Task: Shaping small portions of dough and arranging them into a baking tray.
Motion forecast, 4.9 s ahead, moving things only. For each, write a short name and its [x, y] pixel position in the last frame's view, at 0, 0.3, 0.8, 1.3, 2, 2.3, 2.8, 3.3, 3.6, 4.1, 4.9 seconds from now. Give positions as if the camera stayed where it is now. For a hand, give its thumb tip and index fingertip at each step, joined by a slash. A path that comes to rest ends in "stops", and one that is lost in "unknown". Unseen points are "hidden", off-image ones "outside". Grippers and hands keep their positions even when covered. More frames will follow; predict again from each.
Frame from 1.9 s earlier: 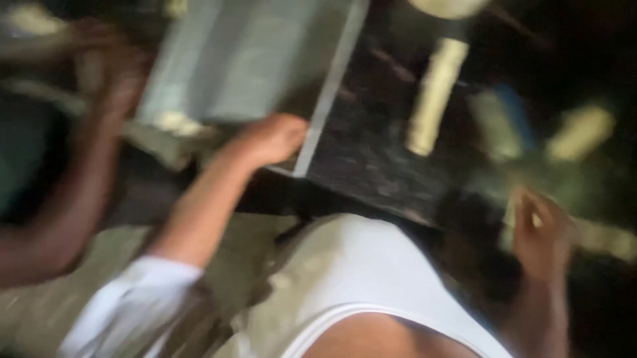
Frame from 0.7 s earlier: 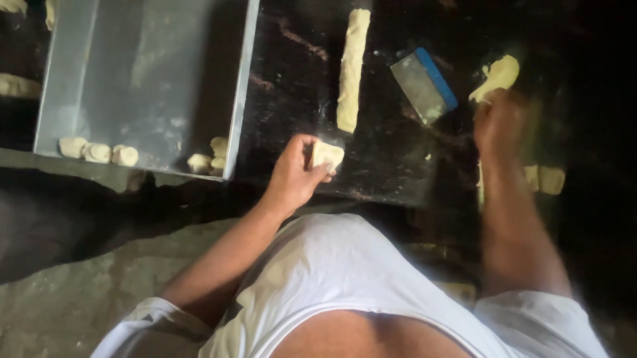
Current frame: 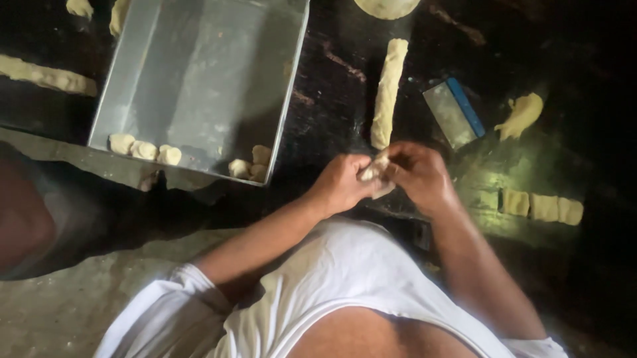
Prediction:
small dough piece: [375, 171] [383, 177] [419, 181] [406, 170] [366, 181] [341, 189] [235, 153] stops
small dough piece: [516, 203] [516, 203] [516, 203] [516, 203] [516, 203] [516, 203] [516, 203] [516, 203] [513, 202] [508, 202] [371, 175]
left hand: [382, 186]/[377, 179] [379, 169]/[389, 164] [409, 189]/[403, 176] [408, 177]/[412, 170] [321, 150]/[319, 124] [215, 137]/[211, 119] [223, 144]/[228, 130] [241, 151]/[242, 149] [245, 149]/[243, 146] [303, 138]/[306, 116] [374, 180]/[375, 171]
right hand: [384, 172]/[387, 158] [387, 199]/[391, 183] [431, 183]/[431, 170] [412, 197]/[417, 189] [382, 175]/[380, 166] [347, 186]/[345, 176] [264, 136]/[256, 127] [415, 173]/[415, 169] [495, 202]/[499, 202] [521, 211]/[529, 194] [503, 121]/[510, 120]

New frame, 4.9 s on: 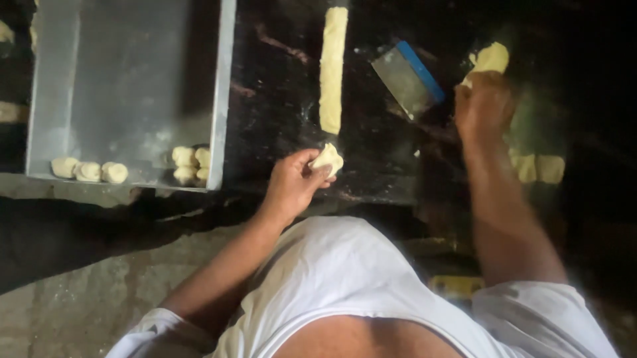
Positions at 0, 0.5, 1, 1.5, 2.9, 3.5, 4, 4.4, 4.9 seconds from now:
small dough piece: [327, 160] [327, 154] [329, 157] [363, 161] [330, 164] [196, 162] [167, 174] [158, 175] [162, 174]
small dough piece: [525, 167] [525, 167] [525, 167] [525, 167] [525, 167] [525, 167] [525, 167] [525, 167] [478, 188]
left hand: [329, 166]/[331, 156] [321, 160]/[323, 145] [332, 158]/[340, 154] [350, 163]/[350, 153] [278, 152]/[268, 118] [103, 159]/[88, 146] [165, 168]/[162, 164] [156, 159]/[157, 161] [335, 164]/[338, 144]
right hand: [468, 79]/[476, 76] [368, 172]/[361, 158] [342, 165]/[345, 145] [365, 164]/[362, 151] [361, 141]/[346, 150] [198, 155]/[201, 135] [234, 120]/[237, 117] [417, 157]/[415, 143] [492, 191]/[499, 173]

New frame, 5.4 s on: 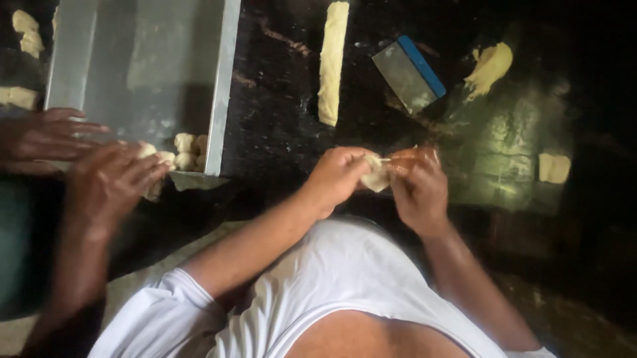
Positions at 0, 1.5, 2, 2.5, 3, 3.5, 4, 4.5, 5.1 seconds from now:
small dough piece: [375, 172] [314, 157] [305, 155] [195, 128] [162, 144] stops
small dough piece: [553, 168] [553, 168] [553, 168] [553, 168] [553, 168] [553, 168] [539, 177] [384, 194] [343, 169]
left hand: [368, 165]/[381, 166] [312, 164]/[307, 149] [172, 140]/[162, 116] [99, 157]/[80, 142] [91, 171]/[75, 157] [148, 154]/[143, 140] [256, 153]/[259, 140] [384, 203]/[390, 172] [342, 166]/[343, 157]
right hand: [390, 171]/[389, 162] [327, 158]/[321, 137] [309, 146]/[306, 136] [194, 119]/[194, 110] [147, 131]/[151, 125] [271, 99]/[261, 88] [546, 183]/[556, 176] [396, 201]/[399, 186] [355, 183]/[357, 174]

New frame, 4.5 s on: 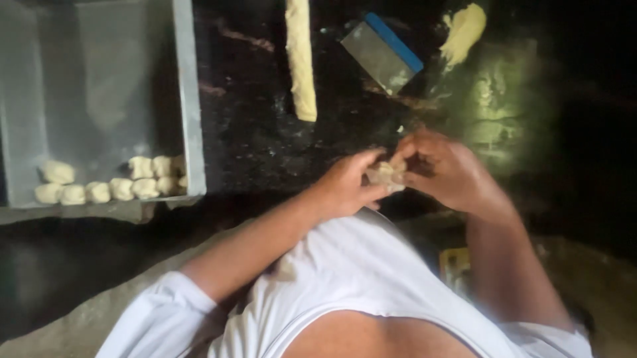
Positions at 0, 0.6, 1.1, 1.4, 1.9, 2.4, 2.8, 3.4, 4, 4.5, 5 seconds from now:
small dough piece: [386, 175] [339, 157] [344, 146] [333, 160] [336, 157] [322, 163] [295, 149] [121, 170] stops
left hand: [388, 184]/[388, 151] [338, 153]/[336, 144] [333, 167]/[322, 129] [331, 163]/[334, 150] [332, 162]/[330, 149] [226, 166]/[213, 139] [97, 199]/[77, 185] [112, 225]/[96, 215] [111, 225]/[97, 215] [123, 229]/[100, 216] [150, 230]/[135, 213]
right hand: [400, 180]/[400, 164] [354, 168]/[355, 159] [362, 148]/[363, 139] [350, 166]/[346, 161] [340, 165]/[337, 151] [350, 125]/[335, 138] [299, 146]/[298, 138] [121, 156]/[125, 149] [123, 165]/[120, 148] [129, 174]/[118, 150] [137, 86]/[135, 85]

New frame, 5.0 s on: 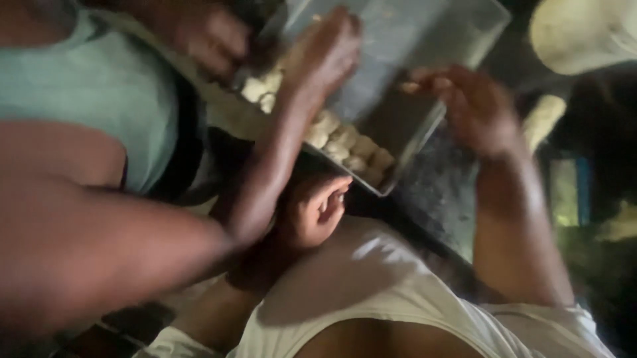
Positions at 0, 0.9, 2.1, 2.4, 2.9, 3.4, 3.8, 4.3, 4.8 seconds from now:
long dough strip: [538, 127] [521, 263] [571, 262] [582, 271] [573, 267] [572, 264] [561, 263] [558, 257] [558, 257]
left hand: [338, 199]/[347, 180] [489, 238]/[516, 223] [583, 249]/[572, 248] [580, 245]/[569, 247] [558, 230]/[550, 226] [528, 224]/[520, 210] [520, 212]/[511, 194] [536, 207]/[548, 192] [496, 215]/[502, 204]
right hand: [438, 88]/[424, 78] [579, 296]/[608, 273] [618, 304]/outside [604, 301]/[626, 289] [556, 282]/[588, 268] [531, 263]/[561, 247] [510, 249]/[536, 231] [503, 236]/[524, 215] [483, 223]/[510, 201]

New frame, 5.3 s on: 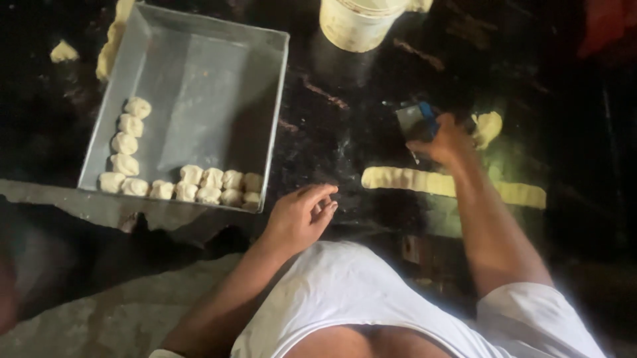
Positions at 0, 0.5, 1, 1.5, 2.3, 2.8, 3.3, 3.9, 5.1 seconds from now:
blue-handled dough scraper: [417, 123] [448, 86] [322, 204] [404, 187] [433, 182] [442, 172] [486, 178] [550, 187] [353, 120]
left hand: [335, 206]/[334, 189] [282, 207]/[281, 191] [292, 199]/[293, 185] [391, 232]/[396, 201] [376, 213]/[376, 176] [355, 195]/[355, 181] [348, 190]/[350, 178] [346, 199]/[349, 188] [331, 202]/[332, 190]
right hand: [408, 147]/[441, 119] [449, 97]/[458, 96] [337, 208]/[335, 198] [408, 182]/[402, 173] [439, 187]/[461, 159] [449, 185]/[463, 166] [499, 181]/[515, 166] [560, 189]/[575, 174] [395, 163]/[397, 156]

